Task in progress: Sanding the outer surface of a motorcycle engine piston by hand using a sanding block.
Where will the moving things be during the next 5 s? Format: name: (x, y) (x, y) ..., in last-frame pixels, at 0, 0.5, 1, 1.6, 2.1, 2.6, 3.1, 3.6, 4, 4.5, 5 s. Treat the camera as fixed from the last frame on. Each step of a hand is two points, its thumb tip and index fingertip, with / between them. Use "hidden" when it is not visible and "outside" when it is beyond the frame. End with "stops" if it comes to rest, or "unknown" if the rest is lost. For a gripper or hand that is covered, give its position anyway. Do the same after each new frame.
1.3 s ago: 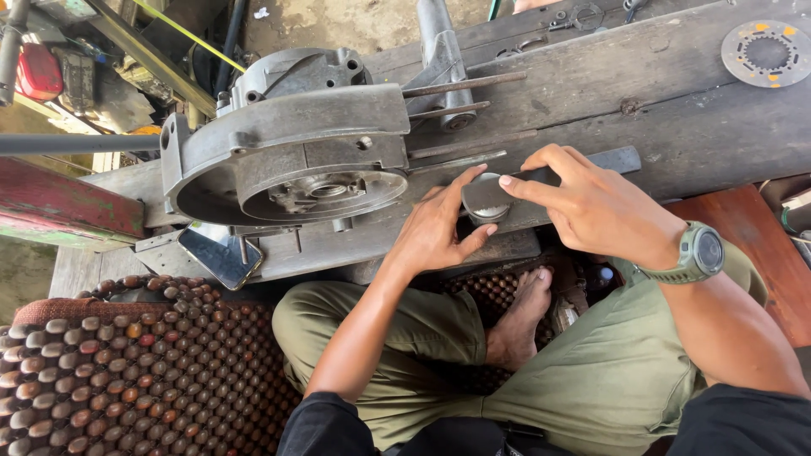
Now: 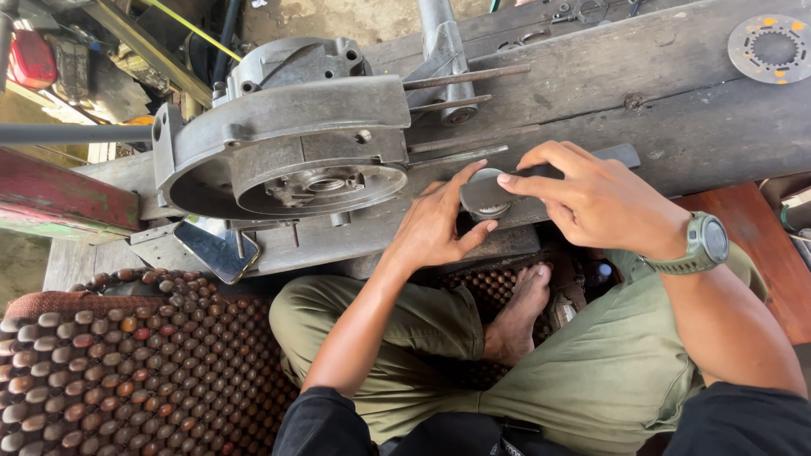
right hand: (549, 194)/(501, 182) (549, 190)/(519, 163) (564, 189)/(540, 156) (627, 118)/(620, 122) (683, 97)/(600, 106) (581, 190)/(566, 136) (588, 183)/(575, 149) (590, 180)/(575, 147) (589, 175)/(569, 146) (589, 171)/(573, 148) (591, 166)/(568, 161)

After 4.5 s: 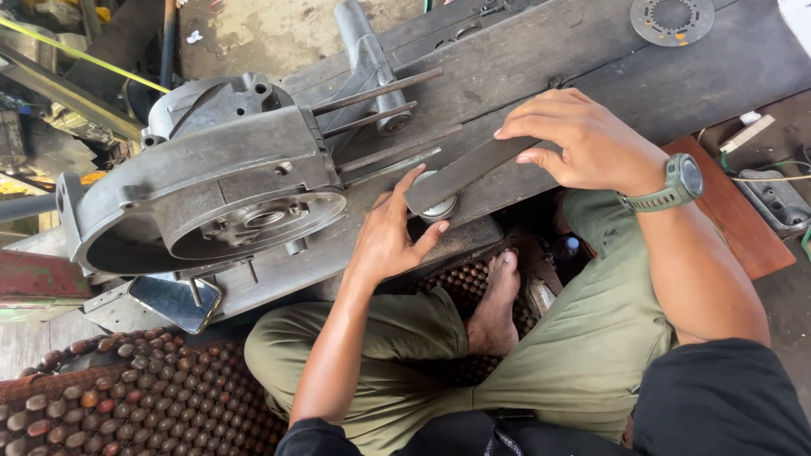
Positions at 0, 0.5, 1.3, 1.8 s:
right hand: (521, 156)/(502, 137) (520, 152)/(499, 150) (533, 145)/(490, 156) (536, 143)/(496, 143)

